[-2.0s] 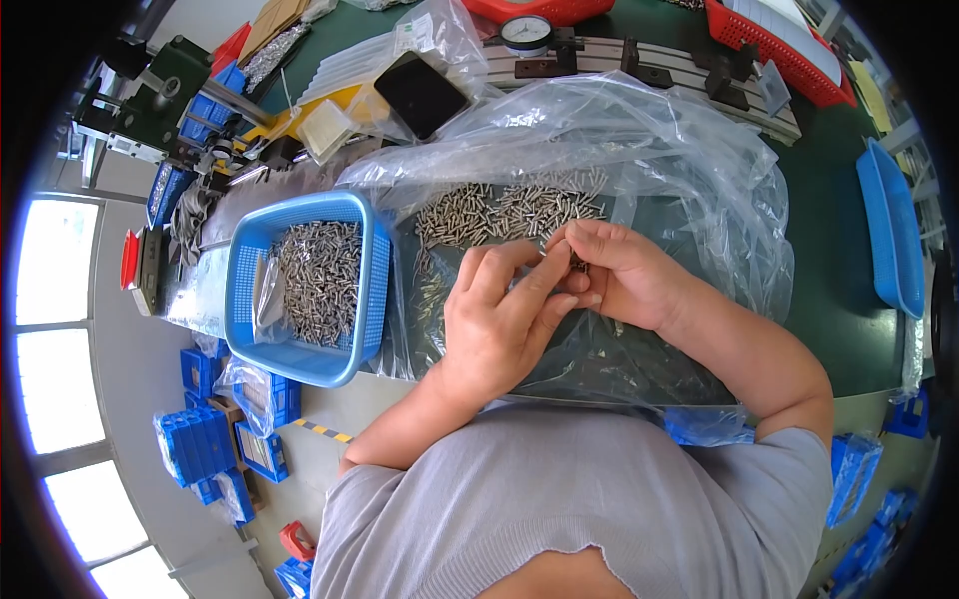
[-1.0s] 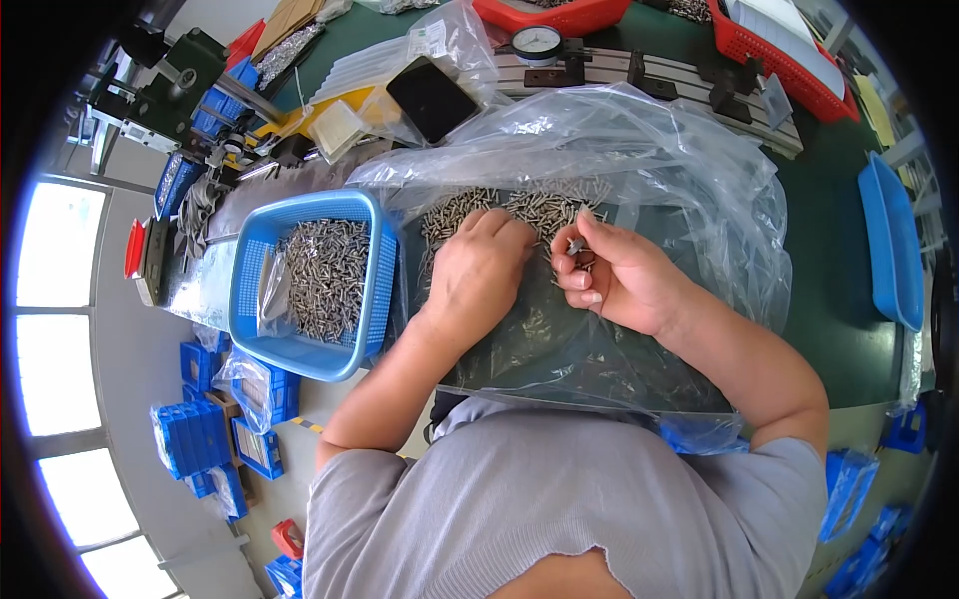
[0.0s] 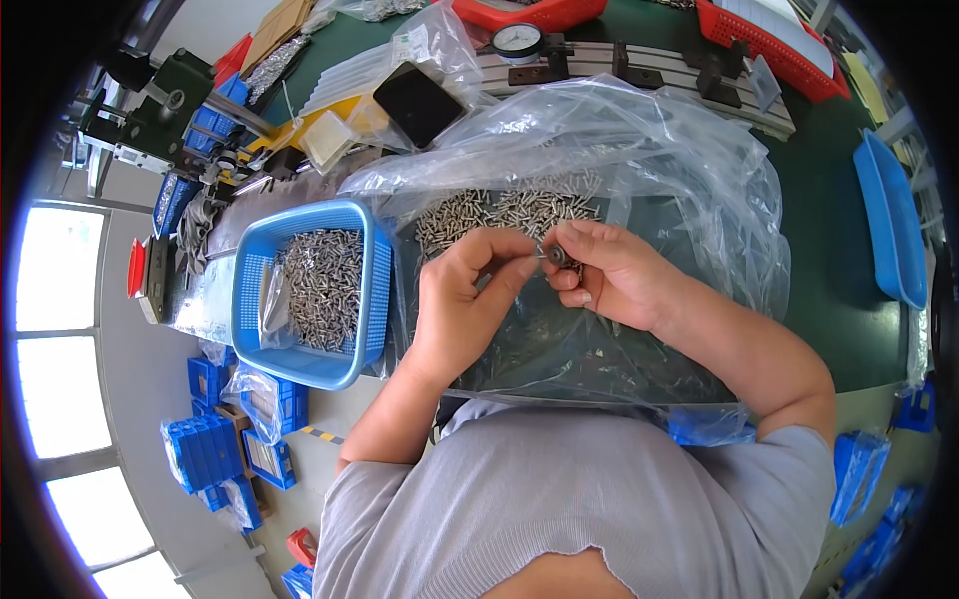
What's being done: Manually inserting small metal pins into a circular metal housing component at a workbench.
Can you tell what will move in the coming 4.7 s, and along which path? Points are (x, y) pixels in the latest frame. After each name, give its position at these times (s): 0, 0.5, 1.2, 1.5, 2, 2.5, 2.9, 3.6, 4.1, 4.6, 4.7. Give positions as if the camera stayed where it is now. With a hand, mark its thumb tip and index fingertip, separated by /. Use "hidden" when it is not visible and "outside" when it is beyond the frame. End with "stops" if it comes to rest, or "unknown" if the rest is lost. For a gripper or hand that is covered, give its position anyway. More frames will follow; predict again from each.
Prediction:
left hand: (524, 269)/(524, 254) (538, 266)/(535, 256) (552, 266)/(533, 235) (496, 232)/(493, 218) (485, 246)/(485, 235) (495, 250)/(499, 240) (495, 259)/(494, 247) (537, 273)/(538, 262) (540, 268)/(538, 260) (550, 273)/(543, 267) (552, 273)/(546, 268)
right hand: (567, 222)/(551, 244) (567, 224)/(550, 246) (566, 231)/(555, 254) (564, 226)/(551, 256) (563, 224)/(547, 249) (571, 213)/(553, 250) (569, 218)/(553, 250) (565, 224)/(549, 254) (564, 224)/(552, 258) (564, 228)/(558, 262) (565, 227)/(559, 262)

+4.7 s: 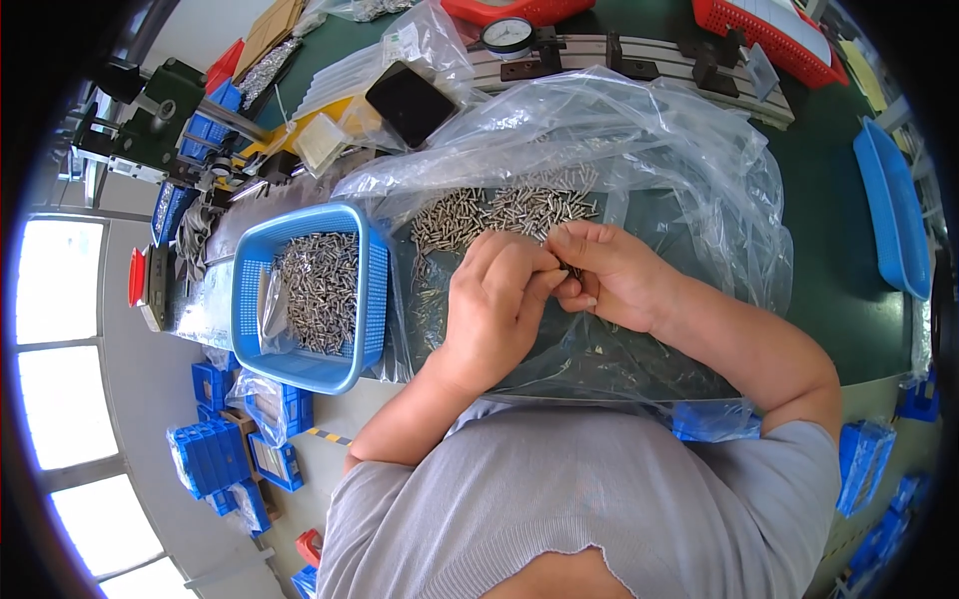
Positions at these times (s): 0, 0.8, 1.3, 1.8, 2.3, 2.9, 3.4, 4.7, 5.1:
circular metal housing: hidden hidden hidden (553, 257) (572, 252) (567, 256) (562, 241) (563, 275) (551, 275)
handful of small metal pins: (574, 273) (569, 280) (575, 280) (573, 270) (579, 262) (578, 267) (579, 260) (543, 303) (519, 299)
left hand: (551, 270)/(544, 265) (539, 273)/(532, 271) (547, 256)/(532, 243) (473, 229)/(488, 234) (498, 259)/(494, 250) (523, 265)/(531, 254) (492, 233)/(493, 220) (524, 251)/(559, 268) (522, 260)/(557, 259)
right hand: (562, 223)/(557, 258) (553, 239)/(543, 262) (555, 233)/(551, 261) (558, 225)/(544, 253) (570, 210)/(557, 244) (573, 210)/(549, 247) (569, 229)/(541, 228) (554, 292)/(533, 244) (547, 290)/(525, 227)

